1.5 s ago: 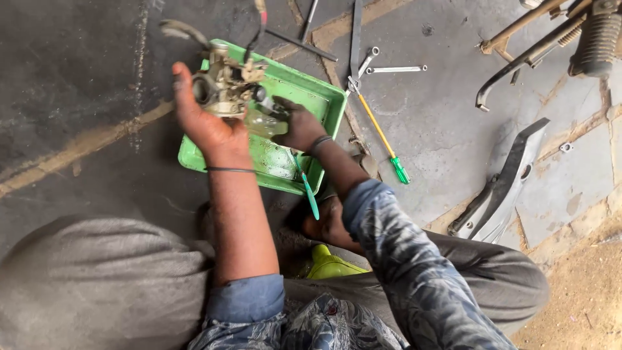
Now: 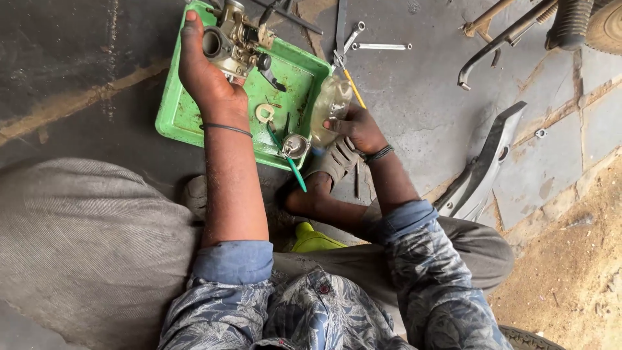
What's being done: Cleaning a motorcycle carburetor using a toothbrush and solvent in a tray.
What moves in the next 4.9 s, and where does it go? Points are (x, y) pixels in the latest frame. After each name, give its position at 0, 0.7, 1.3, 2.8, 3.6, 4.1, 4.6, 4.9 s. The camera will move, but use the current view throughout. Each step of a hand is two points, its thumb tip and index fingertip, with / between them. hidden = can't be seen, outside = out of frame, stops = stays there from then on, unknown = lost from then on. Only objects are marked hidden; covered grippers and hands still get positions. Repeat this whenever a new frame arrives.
metal carburetor with hoses: (234, 43) (243, 43) (246, 43) (250, 47) stops
clear plastic solvent bottle: (330, 109) (324, 144) (322, 150) (315, 151) (308, 150) (307, 147) (307, 145) (312, 142)
left hand: (188, 22)/(198, 10) (199, 22)/(209, 12) (203, 27)/(209, 15) (206, 31)/(212, 17) (208, 27)/(217, 18) stops
right hand: (325, 125)/(325, 115) (316, 156)/(322, 133) (312, 156)/(317, 138) (311, 152)/(314, 140) (307, 150)/(309, 141) (300, 152)/(310, 137) (300, 151)/(311, 135) (307, 148)/(316, 131)

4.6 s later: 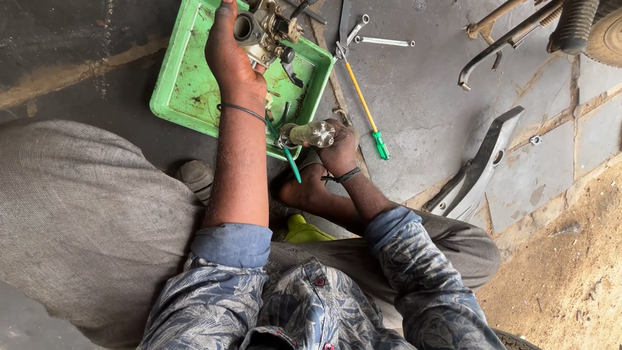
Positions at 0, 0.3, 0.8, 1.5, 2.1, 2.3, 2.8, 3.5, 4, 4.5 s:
metal carburetor with hoses: (264, 31) (265, 32) (293, 61) (305, 69) (297, 62) (282, 55) (273, 52) (269, 52) (260, 45) (260, 40)
clear plastic solvent bottle: (313, 134) (317, 132) (384, 94) (371, 102) (369, 93) (398, 80) hidden hidden hidden (313, 65)
left hand: (222, 7)/outside (225, 9)/(233, 2) (282, 37)/(277, 39) (299, 48)/(296, 48) (281, 39)/(285, 40) (264, 34)/(271, 36) (248, 31)/(256, 31) (243, 31)/(251, 31) (232, 25)/(239, 25) (229, 22)/(238, 22)
right hand: (301, 143)/(313, 128) (308, 140)/(319, 124) (380, 96)/(391, 82) (371, 106)/(385, 95) (371, 99)/(389, 81) (397, 86)/(402, 82) (344, 117)/(349, 114) (348, 111)/(357, 98) (313, 83)/(309, 64) (292, 123)/(289, 118)

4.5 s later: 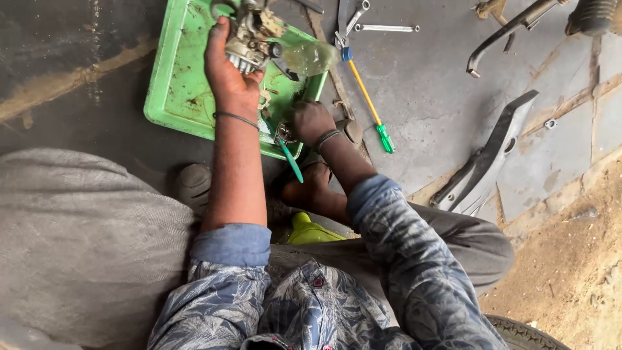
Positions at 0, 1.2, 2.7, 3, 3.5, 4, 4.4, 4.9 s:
metal carburetor with hoses: (252, 39) (240, 38) (242, 30) (244, 33) (253, 37) (259, 37) (268, 38) (303, 43)
green toothbrush: (287, 154) (287, 154) (306, 166) (314, 160) (304, 158) (300, 156) (331, 151) (322, 99)
left hand: (217, 22)/(228, 21) (207, 24)/(215, 18) (207, 18)/(214, 11) (210, 16)/(219, 11) (217, 18)/(227, 13) (228, 21)/(244, 14) (239, 18)/(252, 11) (275, 17)/(284, 14)
right hand: (291, 123)/(288, 117) (288, 133)/(277, 127) (316, 191)/(311, 167) (323, 181)/(318, 162) (309, 178)/(304, 156) (307, 175)/(307, 168) (352, 173)/(346, 158) (322, 144)/(325, 119)

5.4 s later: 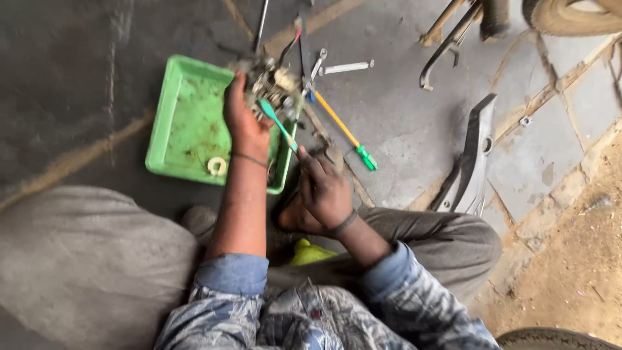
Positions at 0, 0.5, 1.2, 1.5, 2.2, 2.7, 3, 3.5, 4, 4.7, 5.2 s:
metal carburetor with hoses: (269, 89) (274, 93) (261, 96) (257, 94) (274, 98) (274, 108) (268, 109) (265, 100) (274, 107) (212, 99) (219, 102)
green toothbrush: (289, 138) (294, 112) (312, 133) (309, 133) (314, 125) (312, 129) (316, 132) (324, 131) (321, 126) (288, 182) (277, 191)
left hand: (239, 73)/(250, 70) (239, 77)/(244, 79) (243, 72)/(241, 77) (236, 72)/(236, 74) (243, 75)/(247, 76) (248, 81)/(263, 80) (246, 79)/(261, 82) (240, 74)/(261, 74) (243, 81)/(252, 78) (170, 75)/(193, 73) (182, 78)/(199, 77)
right hand: (302, 169)/(298, 144) (312, 156)/(308, 129) (335, 157)/(323, 139) (330, 159)/(320, 139) (341, 155)/(332, 136) (334, 157)/(331, 138) (334, 155)/(333, 137) (338, 159)/(337, 143) (337, 160)/(336, 142) (300, 188)/(299, 188) (285, 200)/(288, 202)

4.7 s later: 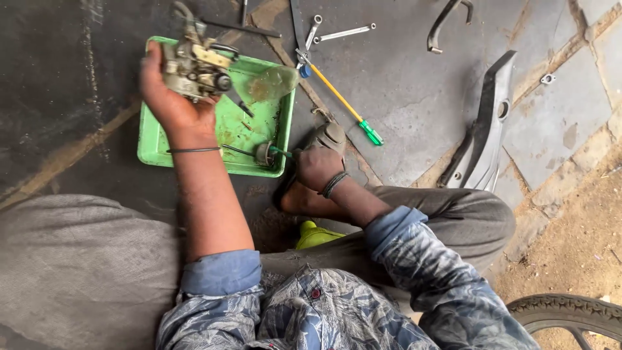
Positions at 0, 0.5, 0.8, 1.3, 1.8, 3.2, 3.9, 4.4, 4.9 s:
metal carburetor with hoses: (195, 70) (205, 73) (198, 73) (200, 70) (201, 69) (260, 62) (257, 62) (278, 66) (270, 65)
green toothbrush: (291, 156) (280, 165) (278, 167) (278, 167) (284, 161) (304, 101) (295, 110) (301, 105) (299, 124)
left hand: (143, 44)/(171, 41) (159, 48)/(179, 45) (153, 52)/(175, 45) (153, 48)/(175, 43) (154, 48)/(175, 43) (243, 40)/(237, 37) (223, 43)/(231, 41) (233, 45)/(251, 45) (232, 43)/(254, 39)
right hand: (303, 162)/(302, 161) (289, 174)/(293, 176) (287, 180)/(290, 176) (287, 180)/(290, 179) (292, 171)/(298, 174) (335, 134)/(324, 118) (314, 153)/(309, 127) (318, 148)/(315, 125) (317, 153)/(315, 143)

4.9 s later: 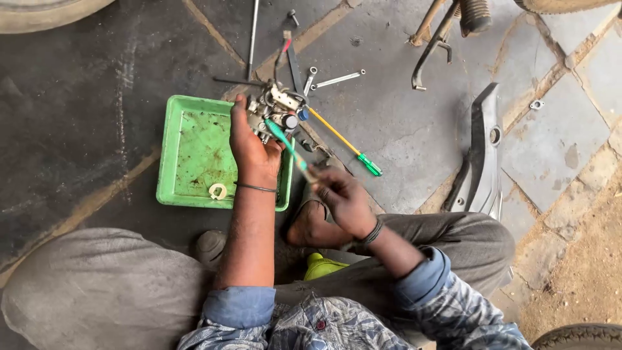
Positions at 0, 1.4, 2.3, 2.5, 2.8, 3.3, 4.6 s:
metal carburetor with hoses: (273, 115) (277, 121) (276, 104) (266, 106) (267, 107) (277, 115) (264, 124)
green toothbrush: (299, 160) (301, 161) (318, 144) (309, 156) (307, 151) (311, 143) (298, 169)
left hand: (241, 101)/(260, 96) (245, 105)/(265, 102) (244, 102)/(273, 93) (236, 101)/(264, 91) (230, 105)/(274, 90) (241, 110)/(290, 103) (230, 110)/(271, 101)
right hand: (318, 184)/(314, 175) (321, 184)/(317, 171) (331, 172)/(329, 157) (324, 185)/(322, 175) (318, 181)/(315, 160) (321, 176)/(320, 156) (315, 196)/(307, 174)

